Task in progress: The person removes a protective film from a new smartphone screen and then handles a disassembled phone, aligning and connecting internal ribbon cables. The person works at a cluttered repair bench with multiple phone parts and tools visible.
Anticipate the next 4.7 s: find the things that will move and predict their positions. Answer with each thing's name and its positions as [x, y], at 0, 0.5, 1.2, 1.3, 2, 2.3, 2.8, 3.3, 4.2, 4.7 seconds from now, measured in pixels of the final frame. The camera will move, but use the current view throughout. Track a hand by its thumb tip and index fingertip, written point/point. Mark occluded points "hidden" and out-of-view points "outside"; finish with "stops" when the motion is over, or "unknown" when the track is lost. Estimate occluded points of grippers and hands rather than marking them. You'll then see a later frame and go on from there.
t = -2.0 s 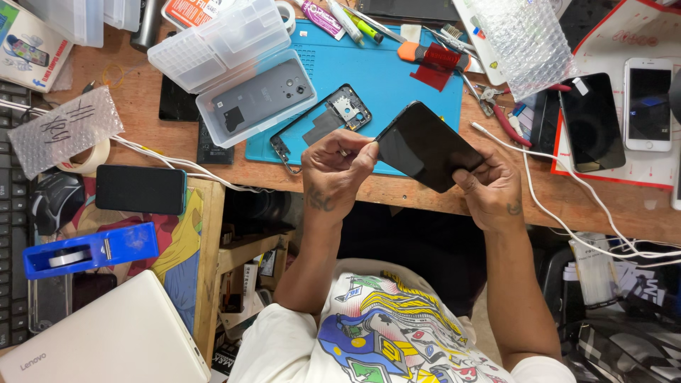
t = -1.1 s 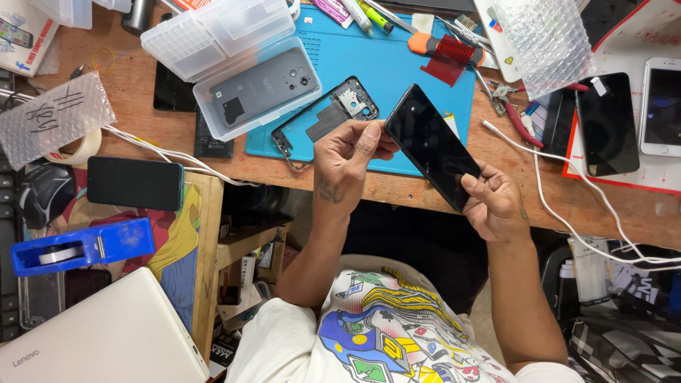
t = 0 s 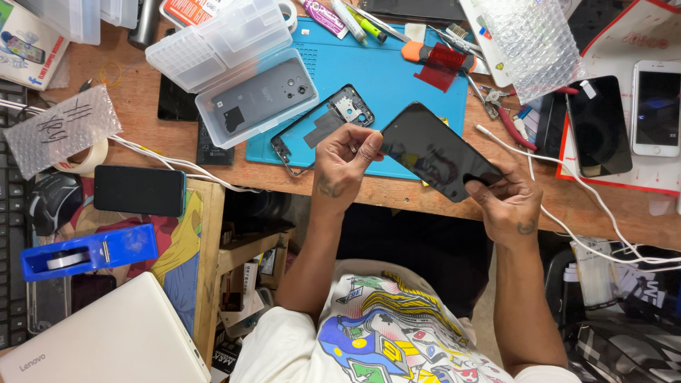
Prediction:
black smartphone screen assembly: [439, 152] [437, 163] [437, 169] [437, 169] [432, 174] [432, 174] [449, 176] [447, 183] [452, 136] [448, 114]
left hand: [380, 137]/[382, 138] [399, 129]/[411, 122] [401, 134]/[408, 129] [399, 132]/[410, 127] [416, 156]/[416, 147] [415, 153]/[417, 144] [441, 162]/[438, 150] [439, 165]/[434, 160] [408, 133]/[396, 113] [437, 148]/[441, 143]
right hand: [469, 184]/[480, 165] [465, 191]/[478, 173] [463, 192]/[475, 170] [464, 193]/[475, 171] [460, 194]/[469, 176] [463, 192]/[472, 172] [471, 188]/[477, 167] [470, 196]/[474, 170] [486, 167]/[494, 147] [474, 155]/[468, 142]

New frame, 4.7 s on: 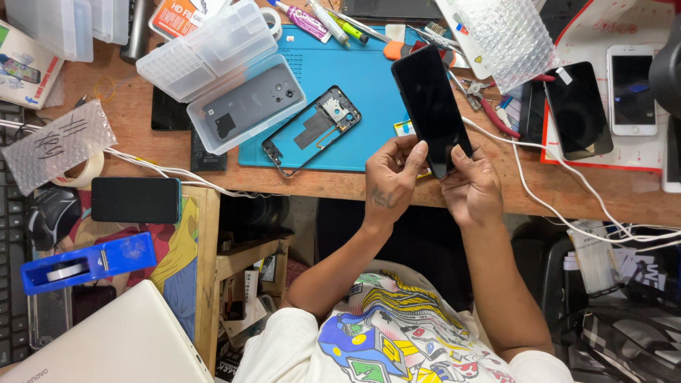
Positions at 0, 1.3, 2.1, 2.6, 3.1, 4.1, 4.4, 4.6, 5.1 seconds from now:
black smartphone screen assembly: [432, 111] [437, 108] [403, 134] [414, 130] [415, 131] [415, 128] [419, 131] stops
left hand: [423, 144]/[427, 139] [420, 147]/[406, 130] [385, 129]/[399, 120] [410, 130]/[416, 115] [413, 136]/[417, 119] [405, 144]/[417, 119] [405, 148]/[419, 119] [408, 148]/[426, 115] [418, 116]/[425, 121]
right hand: [460, 149]/[454, 137] [447, 156]/[468, 148] [404, 203]/[420, 178] [415, 138]/[417, 104] [418, 121]/[416, 108] [408, 110]/[406, 102] [414, 116]/[443, 64] [420, 114]/[433, 60] [422, 111]/[424, 75]

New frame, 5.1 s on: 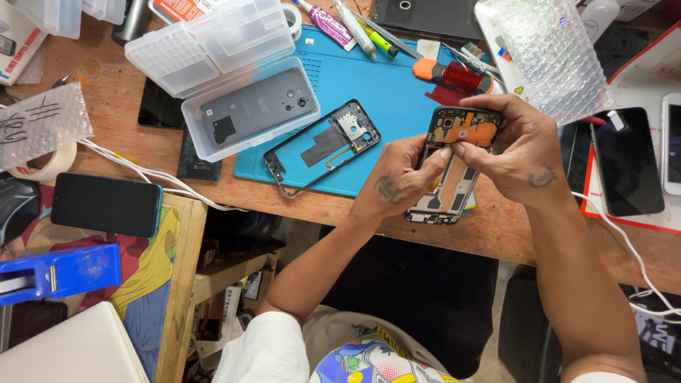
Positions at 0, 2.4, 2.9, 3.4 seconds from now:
black smartphone screen assembly: [452, 166] [431, 155] stops
left hand: [450, 149]/[454, 154] [427, 128]/[439, 140] [427, 128]/[437, 144] [412, 128]/[432, 143]

